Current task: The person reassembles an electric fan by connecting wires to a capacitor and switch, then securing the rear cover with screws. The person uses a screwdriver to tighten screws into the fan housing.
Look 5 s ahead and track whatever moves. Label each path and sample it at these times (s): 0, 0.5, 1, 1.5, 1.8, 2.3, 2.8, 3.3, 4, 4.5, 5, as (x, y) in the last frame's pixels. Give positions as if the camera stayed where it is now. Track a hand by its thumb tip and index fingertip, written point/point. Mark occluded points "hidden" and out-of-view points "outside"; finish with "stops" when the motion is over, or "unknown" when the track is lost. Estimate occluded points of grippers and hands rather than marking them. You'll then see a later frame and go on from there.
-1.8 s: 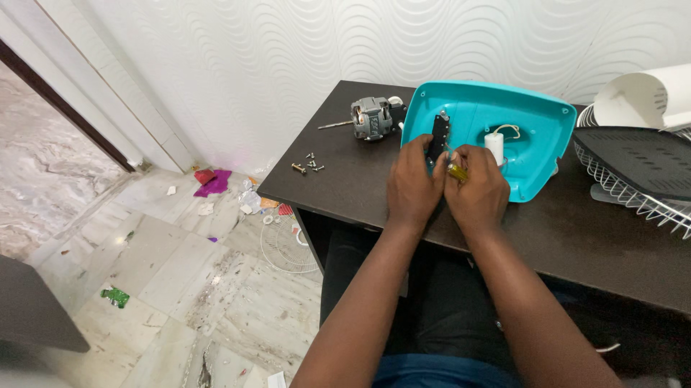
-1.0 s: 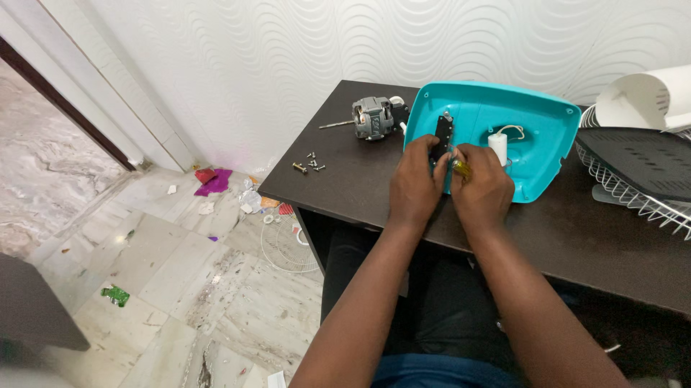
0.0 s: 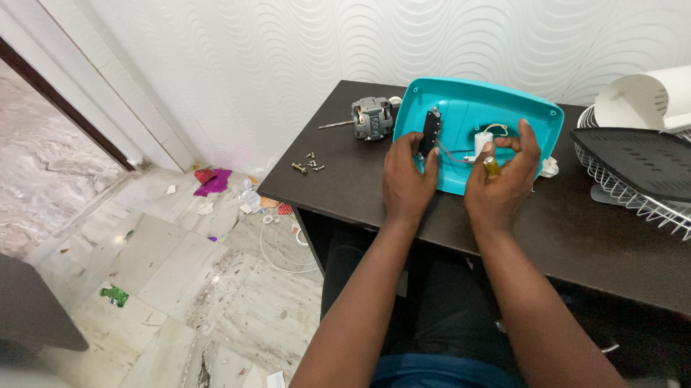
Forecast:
yellow-handled screwdriver: (490, 165) (470, 171) (472, 168) (467, 168) (465, 167) (451, 167) (462, 168) (458, 170) stops
left hand: (435, 151)/(418, 134) (439, 152)/(421, 136) (435, 150)/(424, 139) (431, 148)/(422, 140) (421, 143)/(415, 136) (427, 147)/(419, 143) (439, 149)/(438, 139) (443, 157)/(445, 141) (439, 157)/(446, 145) (446, 157)/(442, 152) (446, 157)/(440, 152)
right hand: (488, 148)/(523, 123) (468, 157)/(467, 140) (468, 154)/(474, 135) (463, 155)/(485, 150) (458, 158)/(472, 154) (459, 163)/(454, 149) (456, 154)/(460, 150) (456, 156)/(455, 149) (454, 157)/(453, 151) stops

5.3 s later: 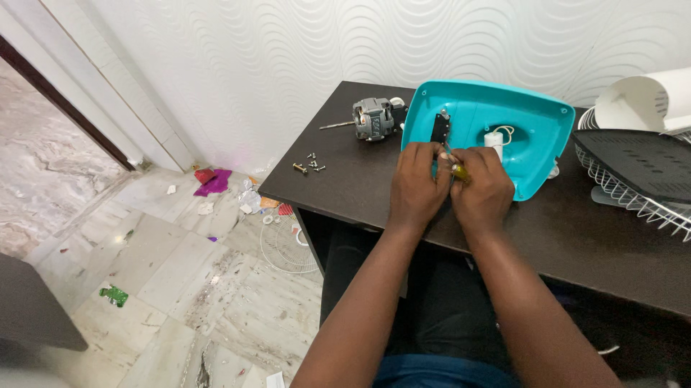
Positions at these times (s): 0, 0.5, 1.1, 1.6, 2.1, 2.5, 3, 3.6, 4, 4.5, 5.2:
left hand: (448, 154)/(441, 150) (423, 146)/(419, 145) (442, 155)/(443, 146) (442, 151)/(438, 149) (439, 152)/(416, 135) (449, 161)/(425, 142) (450, 160)/(425, 147) stops

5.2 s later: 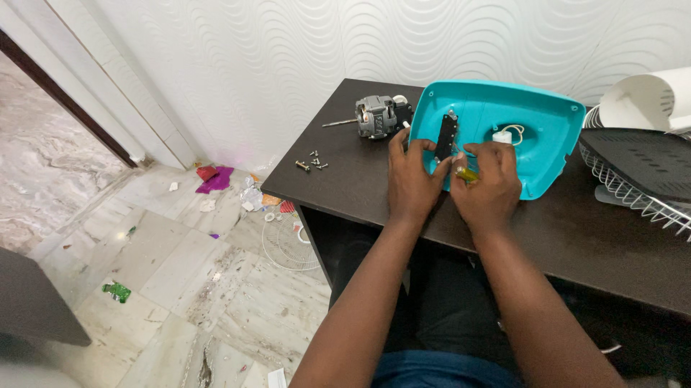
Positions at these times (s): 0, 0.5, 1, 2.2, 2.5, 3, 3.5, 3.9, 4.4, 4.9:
yellow-handled screwdriver: (465, 174) (500, 171) (500, 165) (497, 159) (492, 161) (478, 169) (479, 168) (484, 168) (487, 166) (477, 159)
white cylindrical capacitor with wires: (502, 140) (500, 146) (497, 146) (491, 146) (491, 145) (488, 144) (485, 144) (492, 138) (491, 139) hidden
right hand: (460, 160)/(469, 149) (493, 154)/(524, 149) (486, 155)/(532, 125) (485, 159)/(507, 125) (484, 160)/(500, 126) (470, 152)/(494, 122) (471, 152)/(492, 126) (469, 150)/(492, 148) (466, 153)/(478, 144) (459, 151)/(465, 144)

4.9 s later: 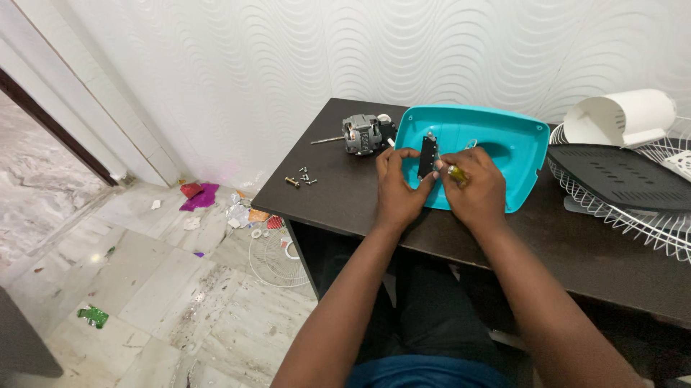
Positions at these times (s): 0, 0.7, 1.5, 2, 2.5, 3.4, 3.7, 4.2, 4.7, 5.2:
left hand: (435, 175)/(414, 153) (435, 173)/(437, 162) (435, 170)/(429, 169) (436, 172)/(430, 171) (434, 173)/(428, 171) (422, 168)/(404, 161) (441, 173)/(390, 138) (445, 178)/(408, 152) stops
right hand: (439, 165)/(444, 159) (451, 176)/(443, 163) (443, 175)/(446, 165) (443, 179)/(445, 168) (440, 177)/(445, 168) (445, 171)/(449, 163) (448, 168)/(453, 163) (452, 174)/(460, 163) (448, 174)/(456, 165) (447, 171)/(453, 162)

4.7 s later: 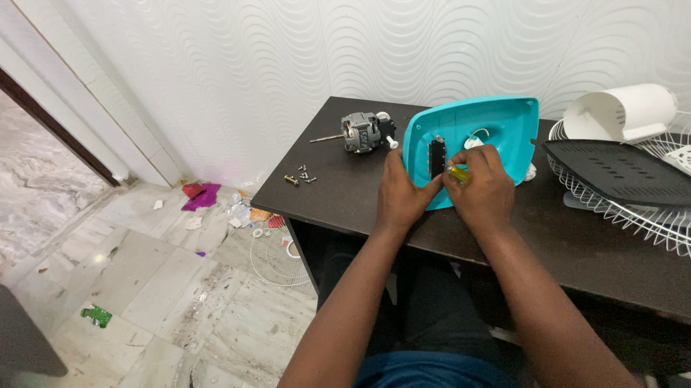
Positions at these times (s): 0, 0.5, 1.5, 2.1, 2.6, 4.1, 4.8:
yellow-handled screwdriver: (457, 172) (454, 169) (494, 161) (481, 158) (469, 160) (468, 165) (464, 164)
left hand: (445, 176)/(409, 152) (448, 177)/(410, 154) (448, 177)/(408, 150) (449, 177)/(410, 151) (451, 176)/(398, 132) (437, 168)/(416, 148) (438, 168)/(418, 149)
right hand: (448, 172)/(456, 163) (446, 168)/(453, 159) (479, 147)/(495, 146) (463, 154)/(467, 145) (461, 160)/(455, 149) (449, 165)/(453, 156) (446, 166)/(450, 156)

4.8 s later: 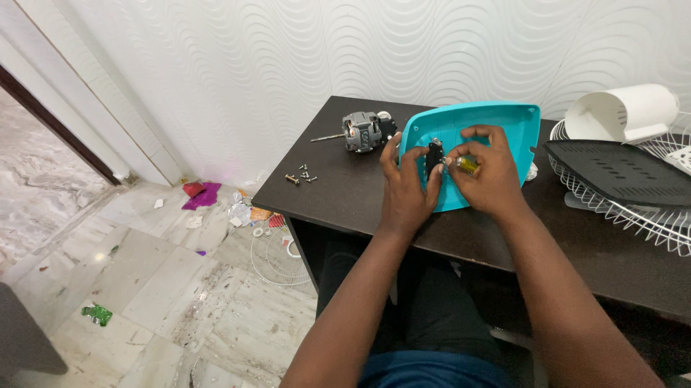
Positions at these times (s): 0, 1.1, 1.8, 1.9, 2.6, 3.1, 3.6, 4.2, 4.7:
teal plastic fan base housing: (469, 152) (463, 149) (458, 149) (457, 149) (451, 149) (446, 145) stops
yellow-handled screwdriver: (466, 164) (565, 180) (551, 185) (544, 188) (482, 201) (456, 212) (459, 217) (485, 212) (531, 182)
black vented cover plate: (621, 172) (626, 175) (616, 166) (613, 167) (589, 104) (554, 117) (552, 194) (518, 142) (472, 141)
left hand: (440, 169)/(420, 148) (433, 161)/(409, 143) (426, 160)/(398, 139) (423, 160)/(395, 140) (434, 169)/(419, 151) (459, 193)/(452, 168) (483, 223)/(468, 182) (416, 161)/(420, 170) (400, 155)/(405, 170)
right hand: (448, 166)/(453, 157) (552, 175)/(591, 165) (546, 166)/(553, 171) (540, 168)/(549, 172) (483, 195)/(485, 180) (467, 203)/(466, 200) (462, 211)/(465, 202) (477, 193)/(484, 187) (514, 162)/(556, 147)

